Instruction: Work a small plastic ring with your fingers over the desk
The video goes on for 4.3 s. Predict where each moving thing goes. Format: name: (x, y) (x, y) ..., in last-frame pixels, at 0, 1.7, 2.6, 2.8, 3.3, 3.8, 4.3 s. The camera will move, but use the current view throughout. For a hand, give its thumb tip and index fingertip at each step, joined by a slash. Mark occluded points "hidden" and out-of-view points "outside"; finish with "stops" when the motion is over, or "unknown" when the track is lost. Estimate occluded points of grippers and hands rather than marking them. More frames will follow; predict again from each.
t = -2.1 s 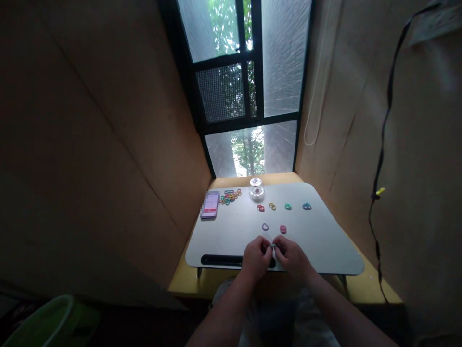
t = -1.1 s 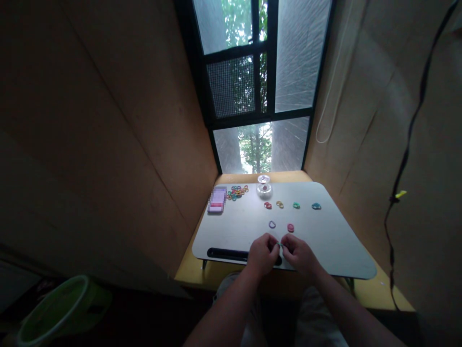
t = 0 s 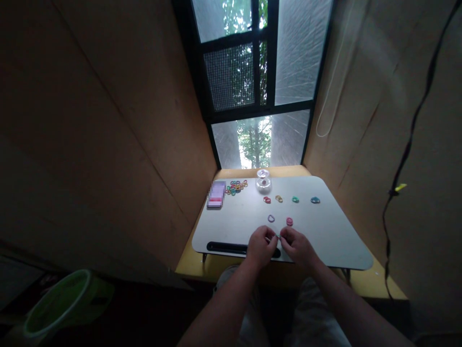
left hand: (275, 237)/(274, 239) (215, 185)/(216, 180) (216, 200)/(211, 189) (216, 202)/(211, 189) (216, 204)/(211, 189) (216, 201)/(212, 189) (212, 199)/(210, 192)

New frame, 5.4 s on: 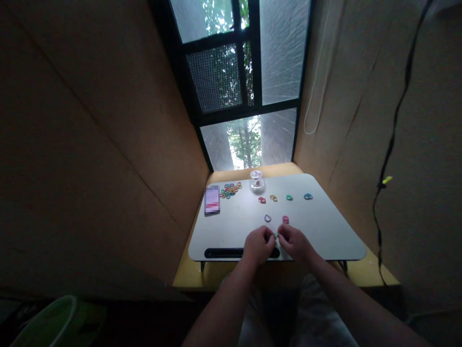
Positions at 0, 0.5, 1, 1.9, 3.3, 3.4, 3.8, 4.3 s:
small green plastic ring: (276, 236) (274, 232) (275, 230) (275, 236) (277, 237) (276, 235) (276, 236) (281, 222)
right hand: (279, 236)/(281, 238) (279, 235)/(280, 236) (278, 233)/(279, 237) (278, 237)/(274, 237) (279, 237)/(281, 241) (279, 237)/(281, 241) (280, 237)/(281, 241) (284, 223)/(286, 227)

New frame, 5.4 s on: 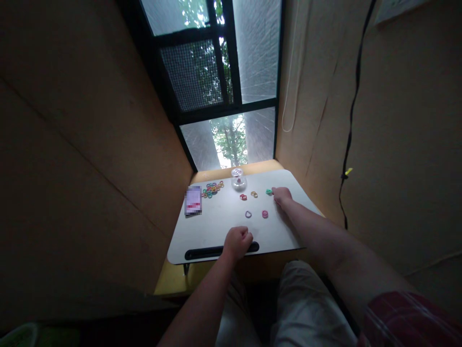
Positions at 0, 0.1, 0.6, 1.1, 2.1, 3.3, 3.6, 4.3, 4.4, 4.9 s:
small purple plastic ring: hidden hidden hidden hidden hidden hidden (209, 193) (252, 222) (255, 225) (259, 231)
left hand: (248, 234)/(243, 240) (247, 233)/(241, 239) (247, 233)/(241, 239) (247, 233)/(242, 239) (209, 200)/(210, 194) (213, 198)/(213, 197) (211, 194)/(210, 194) (251, 225)/(251, 225) (254, 227)/(254, 226) (259, 234)/(255, 235)

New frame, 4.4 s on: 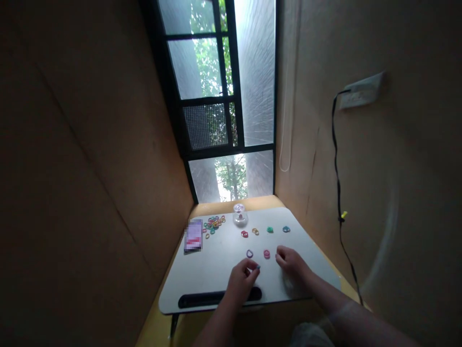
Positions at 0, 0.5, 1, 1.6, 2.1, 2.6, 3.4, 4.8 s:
small purple plastic ring: (258, 268) (262, 276) (262, 277) (260, 273) (261, 275) stops
left hand: (257, 270)/(257, 269) (262, 279)/(258, 280) (262, 280)/(260, 281) (258, 275)/(256, 277) (258, 277)/(259, 277) (260, 278)/(258, 281) (262, 279)/(263, 276) (260, 280)/(259, 282)
right hand: (278, 257)/(279, 263) (266, 278)/(263, 283) (264, 275)/(268, 281) (263, 273)/(267, 278) (264, 277)/(269, 284) (265, 278)/(268, 283) (265, 277)/(268, 288) (265, 279)/(267, 284)

